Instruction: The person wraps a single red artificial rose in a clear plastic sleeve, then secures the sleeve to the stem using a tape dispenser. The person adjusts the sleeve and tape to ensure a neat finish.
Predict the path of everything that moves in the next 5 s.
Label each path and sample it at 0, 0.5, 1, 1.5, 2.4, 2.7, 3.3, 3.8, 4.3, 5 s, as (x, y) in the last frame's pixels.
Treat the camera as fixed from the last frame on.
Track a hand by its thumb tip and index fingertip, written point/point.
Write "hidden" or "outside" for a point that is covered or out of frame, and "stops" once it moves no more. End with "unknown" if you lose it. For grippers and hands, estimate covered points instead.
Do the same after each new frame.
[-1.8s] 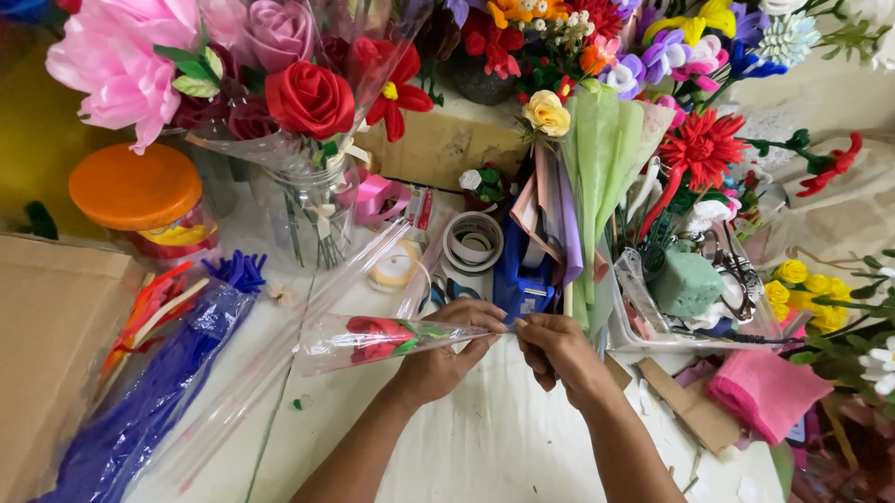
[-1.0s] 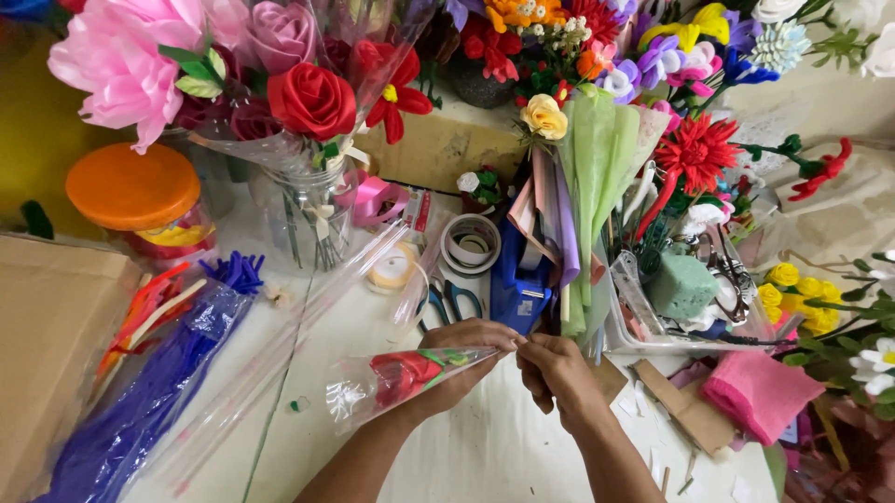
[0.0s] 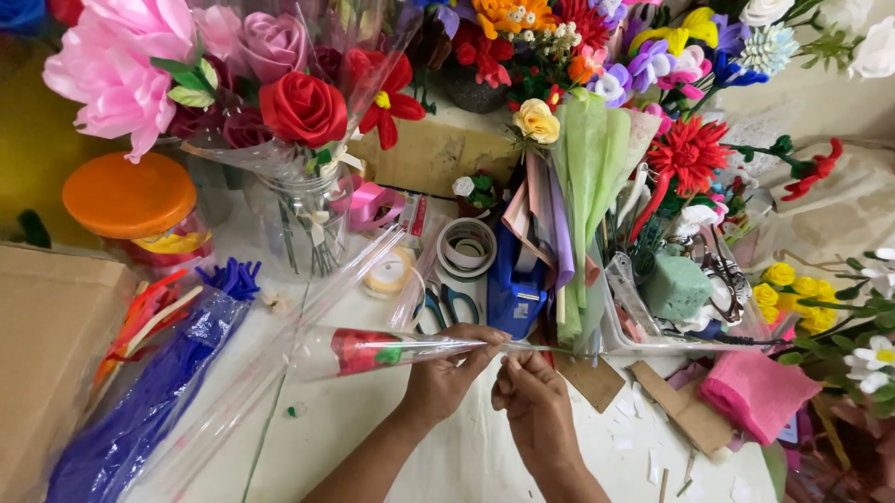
red artificial rose in clear plastic sleeve: (408, 351) (402, 327) (410, 332) (406, 329) (438, 305) (457, 296) (496, 310) (467, 345) (470, 380) (454, 400)
left hand: (495, 348)/(498, 340) (489, 340)/(486, 331) (493, 342)/(494, 337) (493, 343)/(493, 335) (512, 375)/(511, 340) (520, 383)/(519, 359) (505, 360)/(510, 341) (474, 351)/(497, 352) (485, 396)/(495, 421) (448, 395)/(465, 403)
right hand: (509, 360)/(509, 371) (504, 355)/(497, 345) (525, 359)/(526, 346) (545, 347)/(538, 346) (517, 366)/(523, 388) (524, 378)/(520, 404) (519, 400)/(513, 419) (524, 395)/(515, 386) (527, 385)/(521, 358) (504, 327)/(509, 320)

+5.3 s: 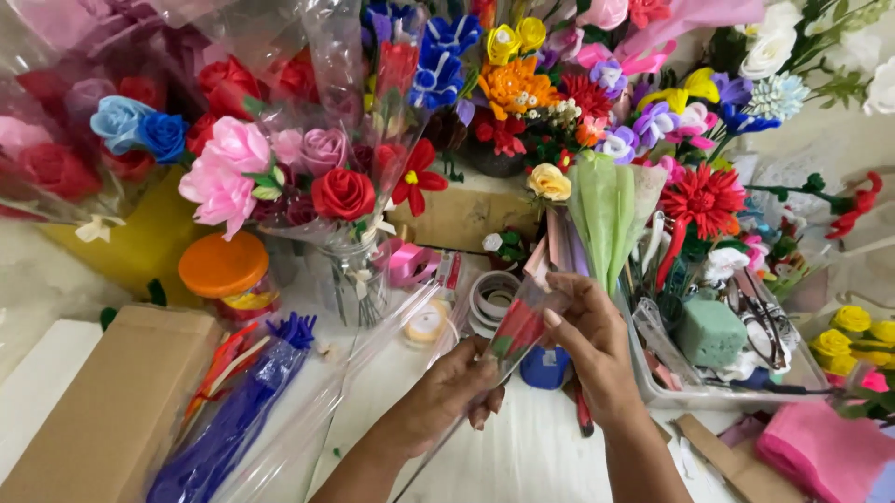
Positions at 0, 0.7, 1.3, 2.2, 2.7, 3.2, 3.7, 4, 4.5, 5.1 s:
red artificial rose in clear plastic sleeve: (498, 367) (530, 303) (528, 325) (508, 304) (509, 300) (511, 302) (488, 292) (505, 290) (509, 291) (528, 297)
left hand: (494, 362)/(503, 364) (527, 282)/(549, 283) (530, 303)/(554, 310) (506, 277)/(520, 257) (519, 284)/(515, 255) (525, 288)/(516, 255) (507, 281)/(485, 253) (502, 280)/(498, 247) (509, 287)/(494, 255) (534, 296)/(522, 287)
right hand: (548, 314)/(547, 281) (558, 269)/(553, 262) (596, 273)/(600, 259) (558, 289)/(556, 256) (544, 293)/(536, 272) (538, 294)/(535, 298) (494, 331)/(505, 327) (500, 334)/(484, 319) (509, 327)/(492, 319) (552, 286)/(535, 279)

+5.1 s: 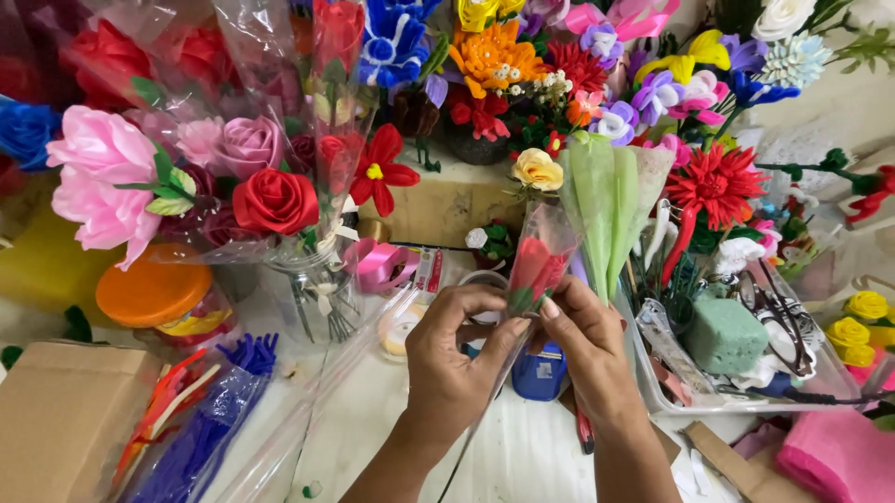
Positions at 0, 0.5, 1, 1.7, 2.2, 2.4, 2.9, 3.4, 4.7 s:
red artificial rose in clear plastic sleeve: (515, 319) (519, 327) (538, 327) (534, 328) (533, 327) (516, 311) (532, 324) (513, 319) (514, 325)
left hand: (521, 319)/(506, 308) (530, 340)/(522, 288) (529, 346)/(533, 297) (531, 340)/(530, 300) (526, 339)/(528, 305) (514, 321)/(511, 295) (528, 336)/(532, 305) (506, 312)/(525, 301) (531, 334)/(538, 315)
right hand: (543, 303)/(522, 292) (575, 291)/(546, 269) (590, 298)/(570, 247) (566, 302)/(547, 280) (570, 305)/(546, 274) (561, 306)/(564, 241) (567, 299)/(548, 277) (561, 303)/(564, 285) (558, 313)/(551, 320)

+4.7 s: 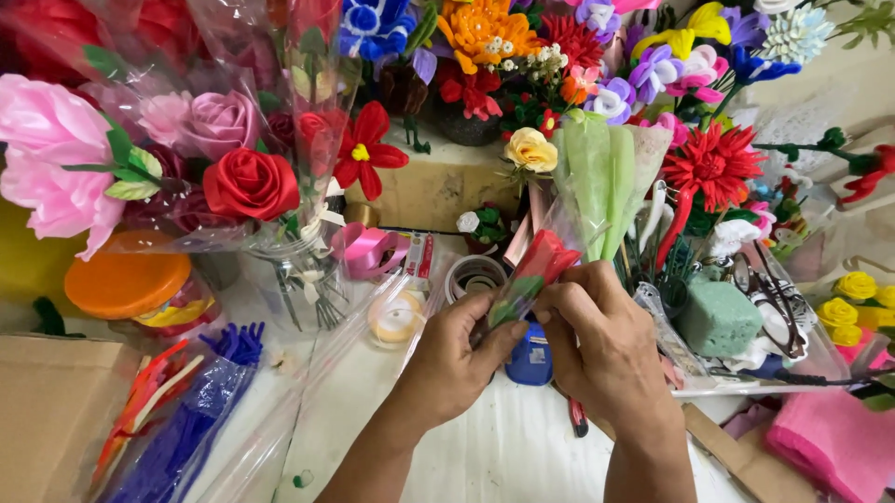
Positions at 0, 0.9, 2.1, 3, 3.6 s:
red artificial rose in clear plastic sleeve: (505, 313) (467, 297) (490, 348) stops
left hand: (523, 322)/(530, 302) (479, 275)/(489, 288) (490, 332)/(503, 319) stops
right hand: (551, 300)/(544, 307) (547, 329)/(566, 345) (554, 342)/(549, 357) (543, 357)/(553, 381) (545, 360)/(550, 377)

